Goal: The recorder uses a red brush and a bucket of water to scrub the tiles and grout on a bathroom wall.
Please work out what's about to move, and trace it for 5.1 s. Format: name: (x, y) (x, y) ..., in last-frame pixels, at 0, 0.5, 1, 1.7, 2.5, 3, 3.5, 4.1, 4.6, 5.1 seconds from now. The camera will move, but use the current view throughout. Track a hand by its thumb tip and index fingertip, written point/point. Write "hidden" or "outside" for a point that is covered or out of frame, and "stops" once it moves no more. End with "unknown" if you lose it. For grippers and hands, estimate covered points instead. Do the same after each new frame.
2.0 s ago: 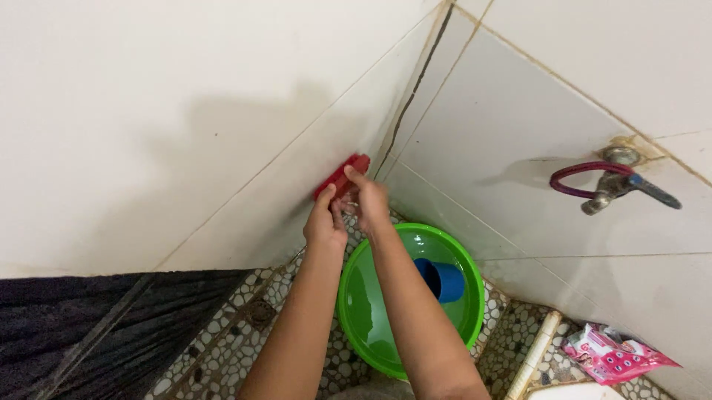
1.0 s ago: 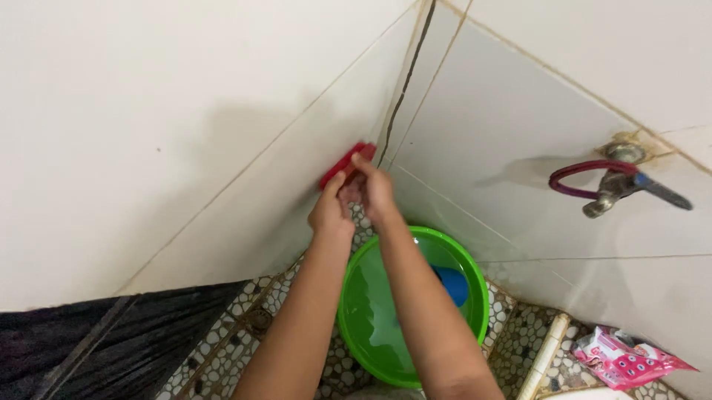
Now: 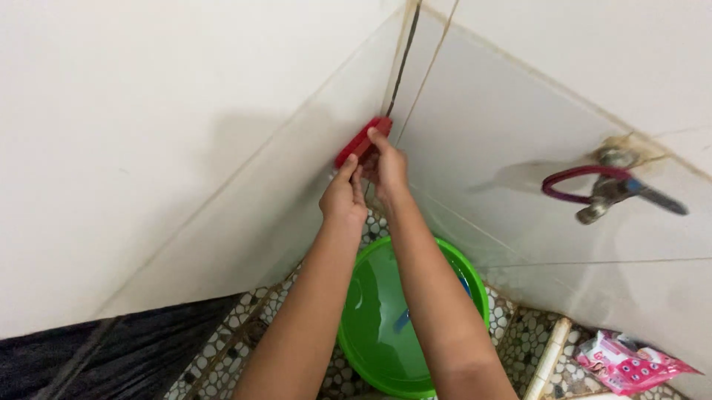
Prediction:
red scrub brush: (364, 142) (369, 124) (389, 49) (409, 88) (405, 107) (411, 93) (408, 48) (418, 16) outside outside
left hand: (354, 158)/(349, 160) (356, 146)/(353, 146) (357, 110)/(363, 105) (469, 139)/(401, 55) (400, 158)/(402, 80) (406, 144)/(433, 73) (461, 92)/(397, 42) (405, 62)/(406, 83) outside outside
right hand: (373, 129)/(366, 141) (381, 108)/(373, 124) (399, 43)/(390, 42) (408, 82)/(407, 83) (405, 115)/(413, 110) (408, 95)/(406, 99) (417, 36)/(430, 48) outside outside outside

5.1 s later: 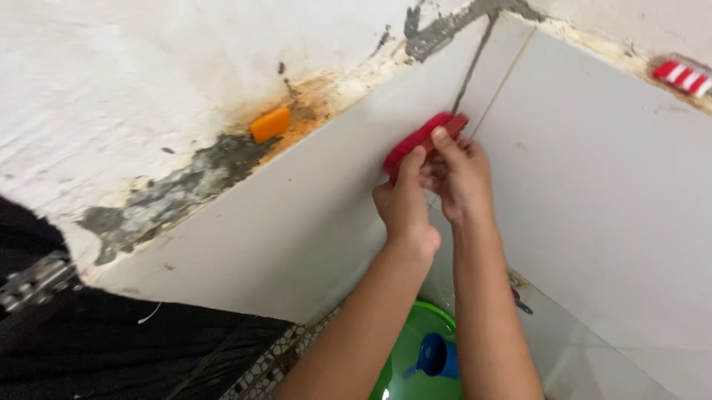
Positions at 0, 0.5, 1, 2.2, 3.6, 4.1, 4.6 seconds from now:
red scrub brush: (425, 144) (387, 186) (370, 215) (303, 170) (236, 255) (289, 273) (279, 286)
left hand: (415, 155)/(420, 161) (379, 188)/(379, 197) (365, 215)/(365, 229) (270, 200)/(277, 196) (202, 277)/(215, 267) (274, 279)/(277, 281) (262, 305)/(264, 302)
right hand: (435, 134)/(432, 148) (396, 173)/(395, 186) (382, 197)/(378, 212) (311, 159)/(344, 157) (254, 244)/(262, 246) (304, 262)/(298, 269) (290, 284)/(288, 290)

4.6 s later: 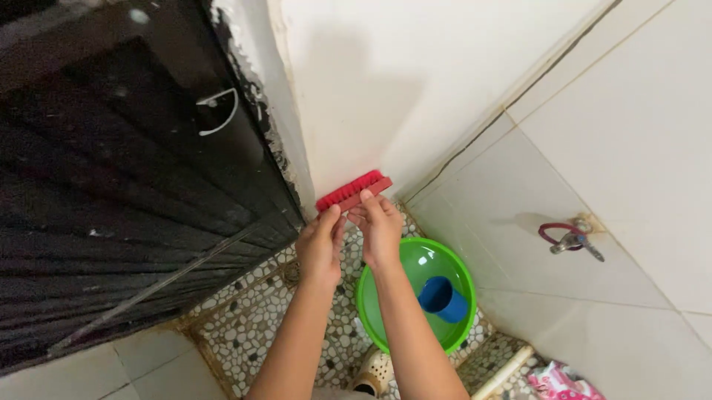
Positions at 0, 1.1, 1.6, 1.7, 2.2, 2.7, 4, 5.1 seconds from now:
red scrub brush: (354, 193) (351, 215) (355, 216) (355, 212) (367, 203) (354, 214) (396, 191) (424, 179)
left hand: (333, 210)/(333, 208) (341, 222)/(339, 223) (344, 225)/(342, 228) (345, 219)/(344, 225) (354, 213)/(354, 222) (347, 218)/(346, 222) (382, 205)/(381, 203) (409, 195)/(411, 188)
right hand: (367, 193)/(361, 200) (360, 213)/(355, 217) (365, 214)/(360, 220) (365, 209)/(358, 214) (379, 203)/(369, 207) (364, 210)/(358, 214) (406, 190)/(401, 200) (442, 179)/(432, 179)

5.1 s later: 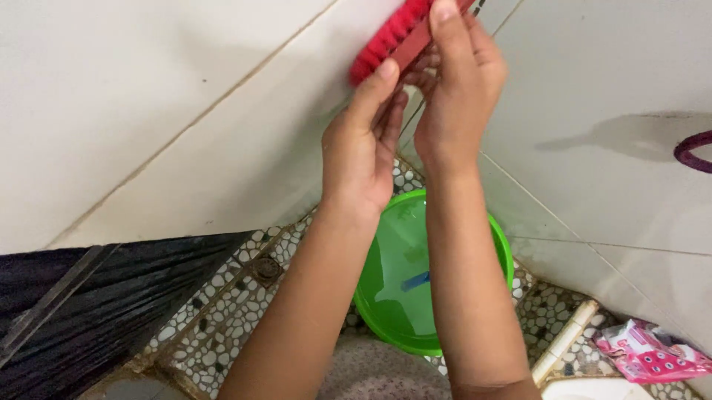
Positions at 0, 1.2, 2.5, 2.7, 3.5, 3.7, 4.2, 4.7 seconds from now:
red scrub brush: (405, 36) (387, 110) (382, 238) (398, 226) (515, 5) (486, 54) outside outside
blue plastic water dipper: (423, 279) (423, 279) (437, 239) (459, 242) outside hidden hidden hidden
left hand: (382, 79)/(386, 73) (379, 124)/(375, 127) (382, 245)/(376, 252) (395, 235)/(391, 241) (499, 70)/(490, 80) (490, 121)/(486, 127) outside unknown
right hand: (445, 16)/(422, 29) (405, 100)/(391, 114) (417, 266)/(421, 267) (439, 272)/(440, 278) (664, 185)/(658, 185) outside unknown

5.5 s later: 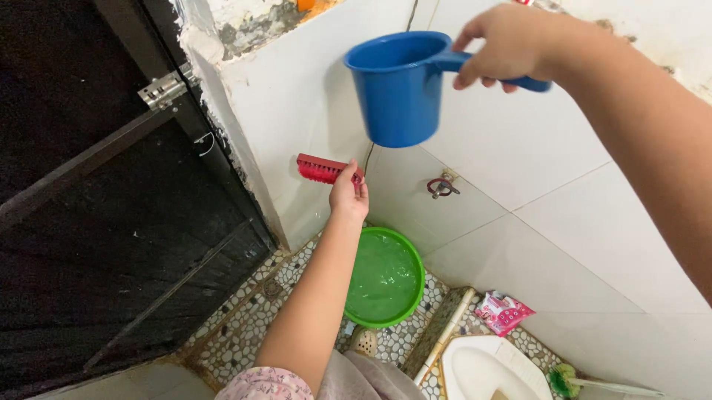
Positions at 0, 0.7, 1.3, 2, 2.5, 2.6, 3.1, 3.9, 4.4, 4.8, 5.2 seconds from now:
red scrub brush: (327, 170) (309, 186) (331, 174) (338, 176) (365, 182) (375, 189) (393, 195) (450, 235) (454, 236) (451, 248) (426, 252)
blue plastic water dipper: (400, 88) (394, 103) (443, 145) (421, 78) (511, 127) (512, 164) (515, 110) (645, 331) (684, 237) (558, 282) (472, 283)
left hand: (352, 161)/(350, 166) (334, 173)/(333, 182) (348, 164)/(351, 172) (352, 164)/(356, 172) (379, 172)/(383, 181) (389, 179)/(393, 189) (410, 186)/(411, 195) (472, 232)/(469, 241) (475, 234)/(471, 244) (473, 245)/(469, 255) (444, 255)/(442, 261)
right hand: (462, 88)/(466, 56) (448, 91)/(434, 60) (493, 148)/(486, 116) (462, 63)/(472, 46) (555, 119)/(560, 96) (550, 151)/(547, 128) (557, 91)/(579, 74) (663, 300)/(666, 281) outside (583, 294)/(587, 278) (485, 293)/(489, 287)

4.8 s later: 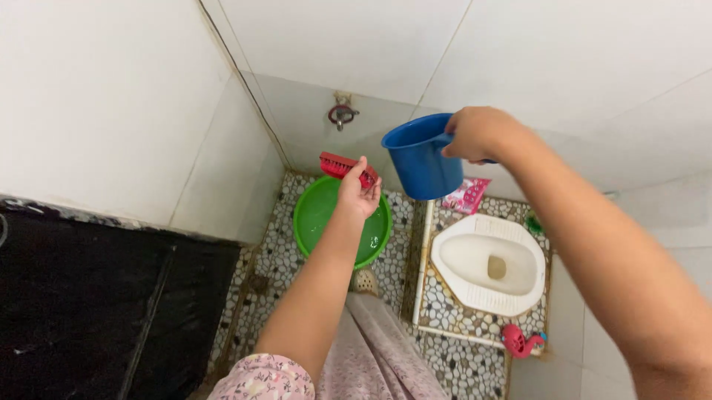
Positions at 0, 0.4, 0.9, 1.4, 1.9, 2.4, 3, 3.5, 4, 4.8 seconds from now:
red scrub brush: (347, 169) (330, 185) (320, 206) (325, 213) (376, 163) (443, 24) (455, 40) outside outside outside
blue plastic water dipper: (424, 157) (378, 191) (353, 215) (346, 209) (356, 214) stops
left hand: (362, 157)/(367, 167) (346, 178)/(350, 184) (335, 202)/(337, 209) (343, 215)/(341, 222) (376, 184)/(374, 181) (407, 18)/(408, 27) (430, 18)/(424, 32) outside/(427, 5) outside outside
right hand: (447, 156)/(451, 138) (392, 195)/(397, 186) (360, 221)/(361, 212) (351, 221)/(351, 209) (385, 160)/(382, 154) (454, 20)/(446, 25) (463, 28)/(455, 39) outside outside outside

